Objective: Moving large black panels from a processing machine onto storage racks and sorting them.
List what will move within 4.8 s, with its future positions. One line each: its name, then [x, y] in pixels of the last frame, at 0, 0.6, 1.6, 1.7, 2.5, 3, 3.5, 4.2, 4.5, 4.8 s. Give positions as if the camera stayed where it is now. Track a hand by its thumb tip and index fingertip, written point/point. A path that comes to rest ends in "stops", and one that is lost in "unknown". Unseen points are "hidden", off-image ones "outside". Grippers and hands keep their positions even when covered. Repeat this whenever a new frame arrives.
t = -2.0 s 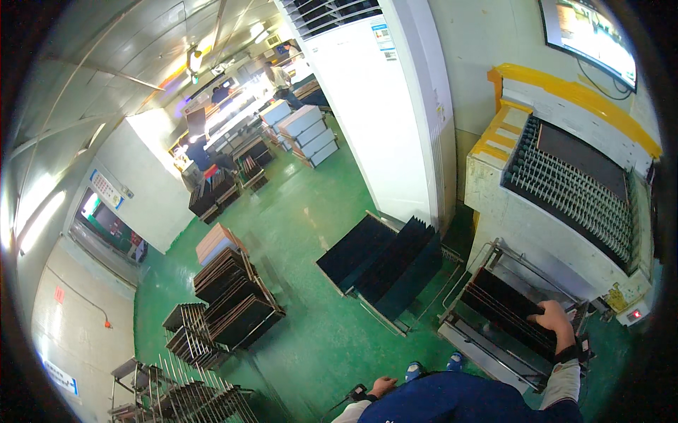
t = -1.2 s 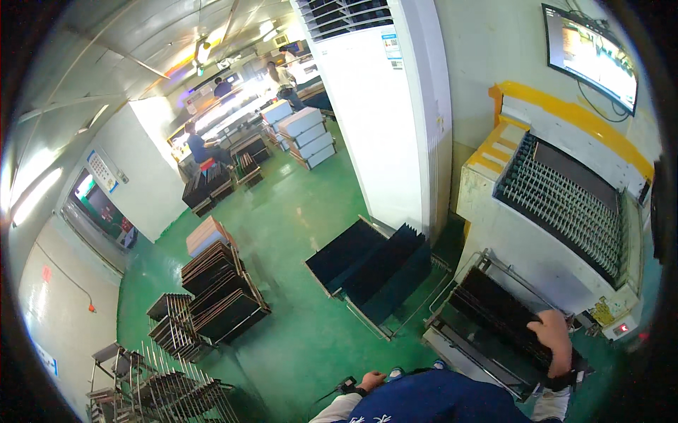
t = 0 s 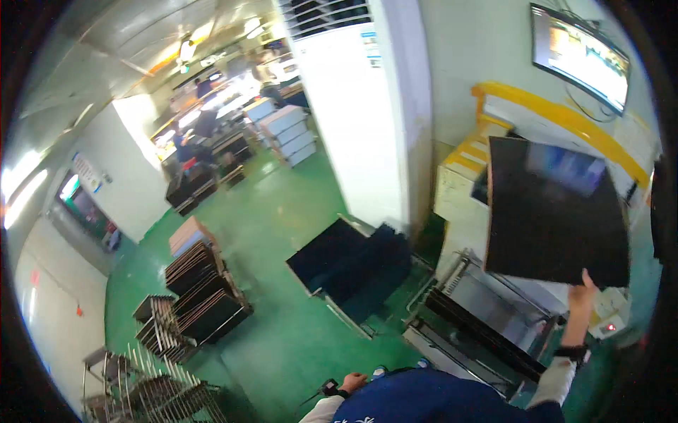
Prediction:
large black panel: [556, 211] [553, 226] [563, 204] [564, 203] [555, 186] stops
right hand: [587, 272]/[585, 268] [548, 274]/[543, 278] [558, 246]/[555, 247] [555, 249]/[556, 247] [533, 272]/[536, 267] [496, 331]/[495, 328] [498, 324]/[500, 325] stops

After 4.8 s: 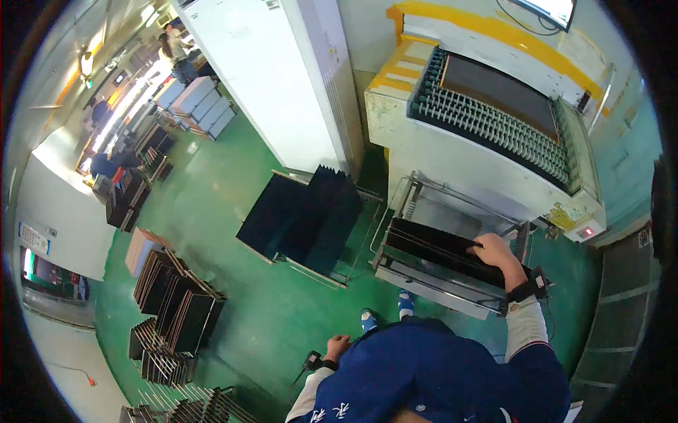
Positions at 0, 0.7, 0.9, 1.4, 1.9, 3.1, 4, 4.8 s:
large black panel: [447, 242] [446, 245] [471, 236] [537, 150] [503, 149] [507, 130] [506, 123] [497, 102]
right hand: [470, 251]/[477, 247] [474, 261]/[477, 256] [501, 251]/[504, 242] [586, 198]/[588, 186] [529, 192]/[527, 194] [515, 175]/[509, 178] [513, 166]/[507, 170] [480, 215]/[476, 220]

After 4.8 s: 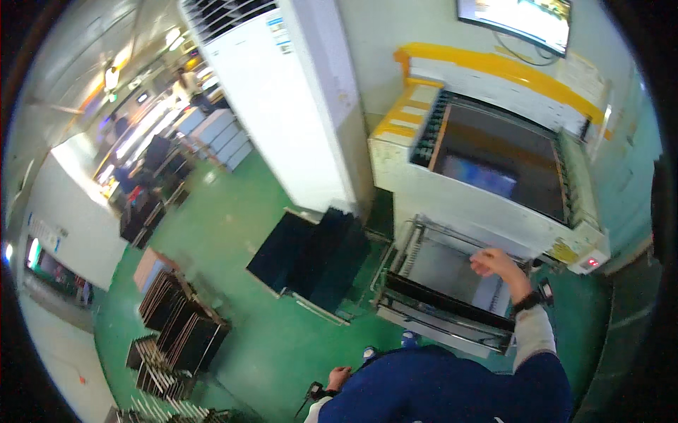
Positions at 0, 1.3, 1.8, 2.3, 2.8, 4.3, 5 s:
left hand: [350, 368]/[347, 370] [353, 367]/[349, 369] [352, 369]/[349, 374] [348, 372]/[346, 377] [343, 373]/[341, 377] [330, 369]/[331, 372] [331, 370]/[332, 373]
right hand: [479, 256]/[476, 261] [464, 294]/[469, 290] [466, 291]/[471, 284] [465, 290]/[473, 283] [468, 288]/[474, 281] [471, 280]/[480, 269] [468, 284]/[479, 273]

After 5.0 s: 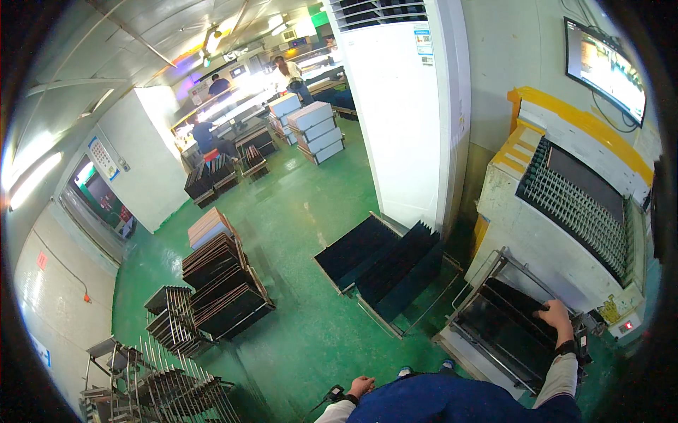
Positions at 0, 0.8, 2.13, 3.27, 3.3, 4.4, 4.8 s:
large black panel: [519, 306] [519, 305] [520, 305] [519, 306] [527, 304] [598, 215] [586, 226]
left hand: [374, 378]/[372, 381] [372, 380]/[370, 382] [395, 382]/[391, 386] [399, 378]/[393, 381] [400, 378]/[394, 381] [403, 378]/[398, 379] [394, 378]/[387, 380]
right hand: [537, 315]/[546, 308] [537, 314]/[546, 308] [536, 316]/[542, 310] [534, 321]/[538, 316] [537, 321]/[541, 316] [615, 265]/[612, 262] [590, 268]/[586, 270]

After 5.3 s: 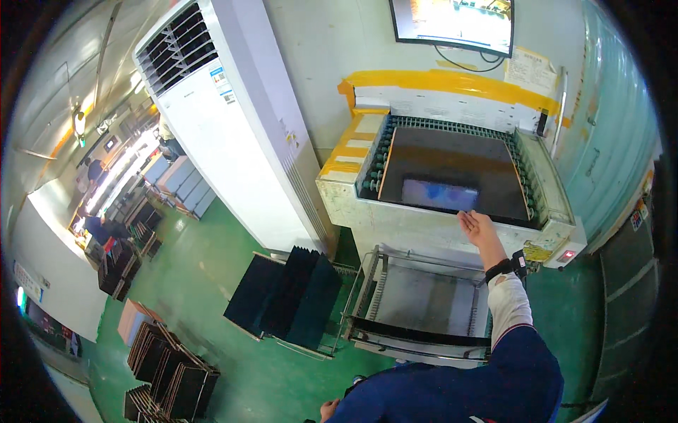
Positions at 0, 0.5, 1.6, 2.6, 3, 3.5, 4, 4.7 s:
large black panel: [453, 172] [438, 159] stops
large black panel: hidden hidden [386, 330] [381, 329] [382, 331] [382, 338] [403, 330] [466, 194]
right hand: [474, 210]/[470, 212] [452, 221]/[446, 222] [435, 323]/[438, 318] [434, 329]/[438, 320] [434, 332]/[438, 323] [433, 336]/[439, 329] [481, 310]/[491, 297] [525, 230]/[521, 222]

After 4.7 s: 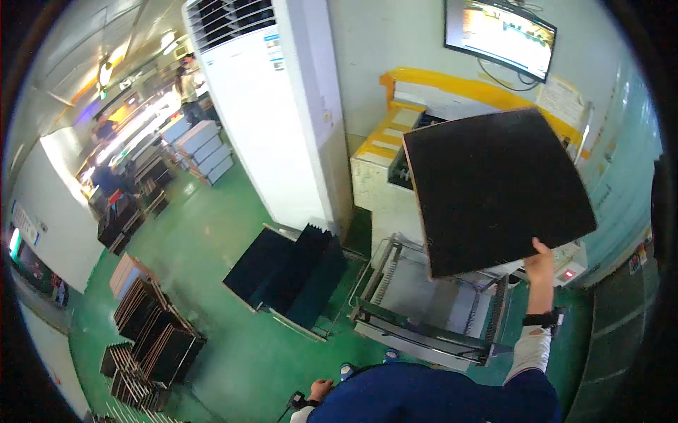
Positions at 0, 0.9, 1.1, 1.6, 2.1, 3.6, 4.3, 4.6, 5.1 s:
large black panel: [496, 192] [491, 196] [493, 193] [493, 187] [491, 184] [467, 168] stops
right hand: [539, 237]/[535, 231] [488, 240]/[484, 243] [488, 237]/[484, 239] [488, 228]/[484, 232] [488, 224]/[484, 227] [430, 328]/[427, 321] [440, 327]/[445, 322] stops

